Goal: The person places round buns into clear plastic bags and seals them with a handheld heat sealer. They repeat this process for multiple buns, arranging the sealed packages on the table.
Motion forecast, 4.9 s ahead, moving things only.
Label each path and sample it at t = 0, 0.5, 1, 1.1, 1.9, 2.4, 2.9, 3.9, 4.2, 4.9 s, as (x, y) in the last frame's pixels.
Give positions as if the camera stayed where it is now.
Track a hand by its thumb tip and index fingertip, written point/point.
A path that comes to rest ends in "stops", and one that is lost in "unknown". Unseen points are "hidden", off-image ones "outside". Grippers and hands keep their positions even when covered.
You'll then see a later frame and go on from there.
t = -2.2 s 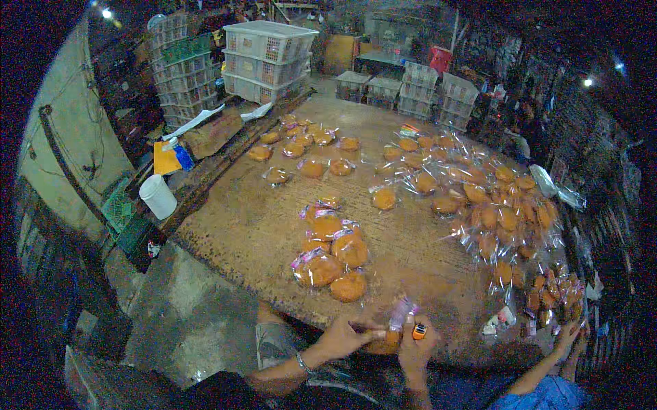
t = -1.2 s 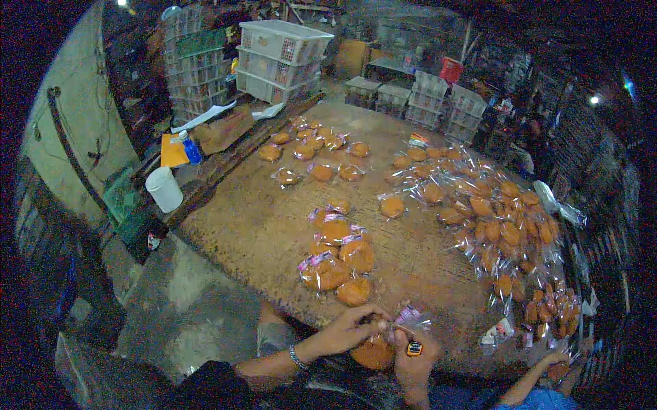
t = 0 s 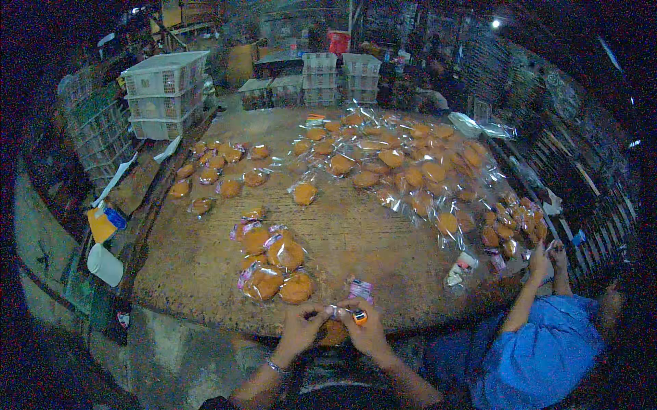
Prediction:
orange handheld sealer: (360, 318) (353, 307) (369, 286) (370, 288) (357, 321) (370, 311) (402, 252) (369, 310) (361, 313) (371, 339)
round bun in clear bag: (332, 331) (326, 332) (330, 340) (327, 338) (331, 340) (340, 343) (255, 238) stops
round bun in clear bag: hidden hidden hidden hidden hidden hidden hidden (320, 328) (330, 332) (334, 351)
small pink paper label: hidden hidden hidden hidden (328, 320) (347, 327) hidden hidden hidden hidden
left hand: (327, 312)/(326, 312) (316, 318)/(317, 316) (322, 322)/(324, 320) (319, 321)/(320, 319) (325, 321)/(324, 317) (346, 330)/(340, 322) (250, 278)/(241, 266) (322, 317)/(312, 307) (317, 316)/(316, 316) (327, 329)/(319, 332)
right hand: (341, 314)/(339, 307) (338, 304)/(344, 297) (361, 288)/(364, 283) (363, 286)/(366, 280) (338, 314)/(341, 316) (360, 303)/(353, 312) (390, 246)/(388, 249) (349, 308)/(352, 295) (344, 307)/(348, 313) (339, 336)/(341, 331)

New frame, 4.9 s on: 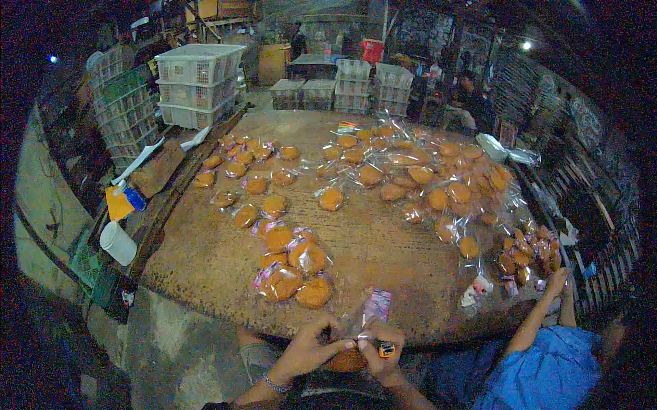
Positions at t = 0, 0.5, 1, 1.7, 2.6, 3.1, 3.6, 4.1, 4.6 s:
orange handheld sealer: (386, 351) (379, 334) (381, 330) (366, 326) (374, 324) (369, 312) (380, 297) (375, 249) (307, 176)
round bun in clear bag: (347, 359) (338, 348) (347, 340) (344, 331) (348, 337) (340, 330) (341, 329) (327, 298) (309, 260)
small pink paper label: hidden hidden hidden hidden (353, 314) (344, 309) (351, 309) (326, 272) hidden
left hand: (343, 336)/(335, 339) (344, 334)/(341, 319) (349, 331)/(346, 320) (347, 314)/(343, 310) (347, 321)/(345, 309) (340, 310)/(342, 303) (345, 310)/(343, 304) (318, 273)/(313, 265) (284, 257)/(272, 238)
right hand: (355, 344)/(357, 340) (357, 325)/(360, 329) (359, 321)/(357, 312) (353, 317)/(355, 313) (363, 315)/(366, 311) (354, 311)/(357, 305) (383, 283)/(374, 290) (365, 241)/(362, 247) (306, 182)/(311, 174)

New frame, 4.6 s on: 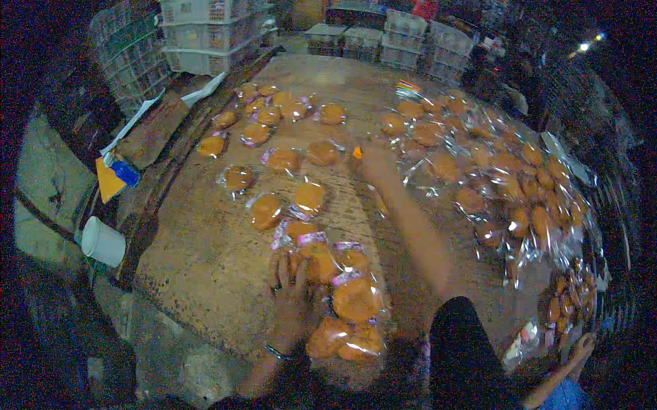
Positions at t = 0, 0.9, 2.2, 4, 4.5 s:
orange handheld sealer: (357, 154) (491, 347) outside (405, 394) (433, 336)
round bun in clear bag: hidden (397, 367) outside (379, 397) (384, 382)
left hand: (321, 289)/(304, 260) (403, 371)/(404, 348) outside (396, 387)/(391, 380) (389, 376)/(388, 373)
right hand: (355, 162)/(362, 151) (450, 348)/(451, 330) outside (397, 387)/(399, 384) (424, 336)/(434, 330)

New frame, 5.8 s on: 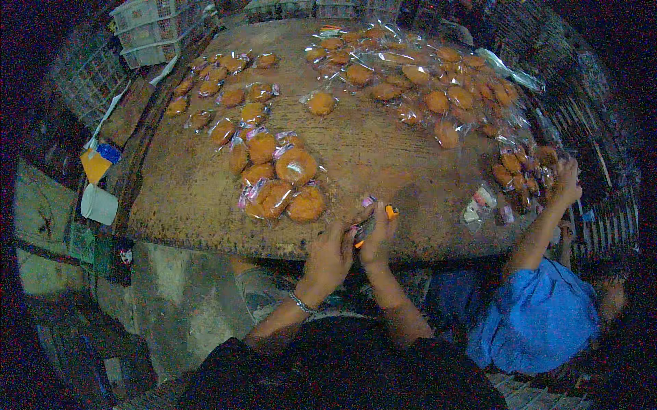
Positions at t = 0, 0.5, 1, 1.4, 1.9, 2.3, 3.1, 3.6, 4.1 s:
orange handheld sealer: (385, 215) (392, 167) (340, 90) (323, 96) (366, 54) (406, 158) (388, 215) (373, 265) (388, 251)
round bun in clear bag: (347, 251) (308, 202) (259, 162) stops
round bun in clear bag: hidden hidden hidden hidden (332, 81) (316, 196) (349, 238) (338, 270) (345, 276)
small pink paper label: (354, 229) (310, 180) hidden hidden hidden hidden hidden hidden hidden
left hand: (350, 233)/(345, 231) (299, 185)/(294, 176) (257, 164)/(240, 145) (258, 166)/(241, 148) (296, 169)/(281, 155) (328, 197)/(314, 175) (344, 223)/(345, 214) (338, 230)/(346, 224) (345, 235)/(348, 236)
right hand: (386, 200)/(375, 210) (381, 153)/(376, 160) (339, 94)/(337, 83) (329, 93)/(331, 84) (354, 67)/(354, 60) (357, 181)/(343, 143) (372, 210)/(374, 216) (348, 251)/(358, 241) (359, 239)/(357, 239)

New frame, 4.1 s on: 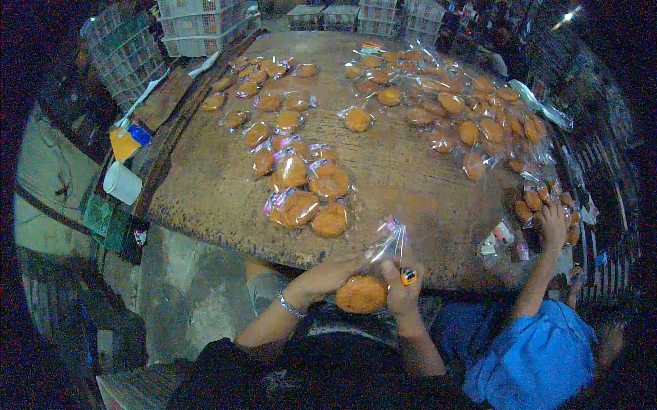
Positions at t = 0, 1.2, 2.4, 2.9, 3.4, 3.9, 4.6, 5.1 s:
orange handheld sealer: (408, 276) (414, 262) (404, 231) (410, 234) (388, 250) (397, 233) (391, 120) (436, 91)
round bun in clear bag: (361, 294) (372, 273) (351, 265) (353, 268) (358, 268) (359, 264) (313, 145) (313, 145)
small pink paper label: hidden hidden hidden (388, 225) (355, 245) (366, 248) hidden hidden
left hand: (367, 255)/(369, 256) (371, 263)/(373, 251) (350, 251)/(348, 244) (348, 252)/(347, 245) (354, 247)/(353, 241) (363, 253)/(362, 243) (286, 179)/(273, 164) (305, 199)/(298, 181)
right hand: (382, 261)/(379, 261) (387, 252)/(385, 245) (394, 228)/(406, 225) (392, 231)/(396, 230) (364, 247)/(367, 245) (390, 225)/(386, 227) (386, 124)/(393, 118) (412, 93)/(414, 92)

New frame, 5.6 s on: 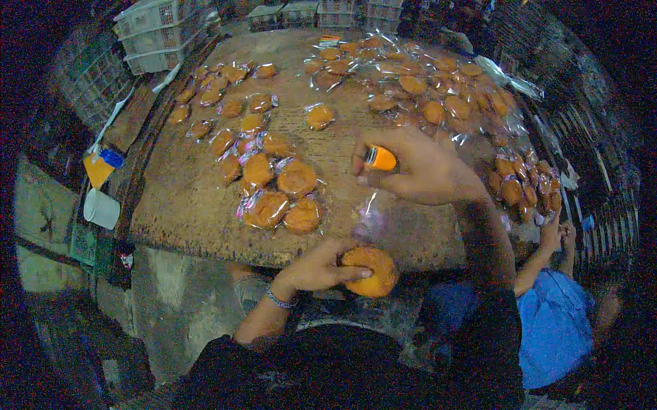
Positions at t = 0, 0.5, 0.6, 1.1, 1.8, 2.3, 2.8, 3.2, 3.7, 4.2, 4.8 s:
orange handheld sealer: (379, 158) (402, 226) (394, 230) (384, 232) (369, 262) (389, 276) (394, 265) (384, 269) (379, 266) (366, 269) (368, 272)
round bun in clear bag: (370, 272) (351, 259) (353, 256) (339, 264) (336, 279) (340, 302) (343, 280) (348, 270) (340, 273) (339, 270) (339, 278)
left hand: (370, 272)/(371, 246) (341, 232)/(346, 228) (339, 234)/(343, 230) (300, 205)/(324, 204) (323, 233)/(342, 236) (345, 259)/(343, 267) (345, 266)/(341, 249) (347, 264)/(344, 247) (346, 253)/(343, 244) (342, 257)/(341, 249) (344, 252)/(341, 249)
right hand: (369, 175)/(368, 160) (375, 220)/(376, 227) (375, 219)/(379, 227) (365, 217)/(368, 227) (345, 251)/(351, 247) (356, 267)/(352, 264) (367, 254)/(371, 250) (357, 254)/(357, 237) (353, 255)/(352, 240) (351, 255)/(351, 238) (355, 258)/(357, 253)

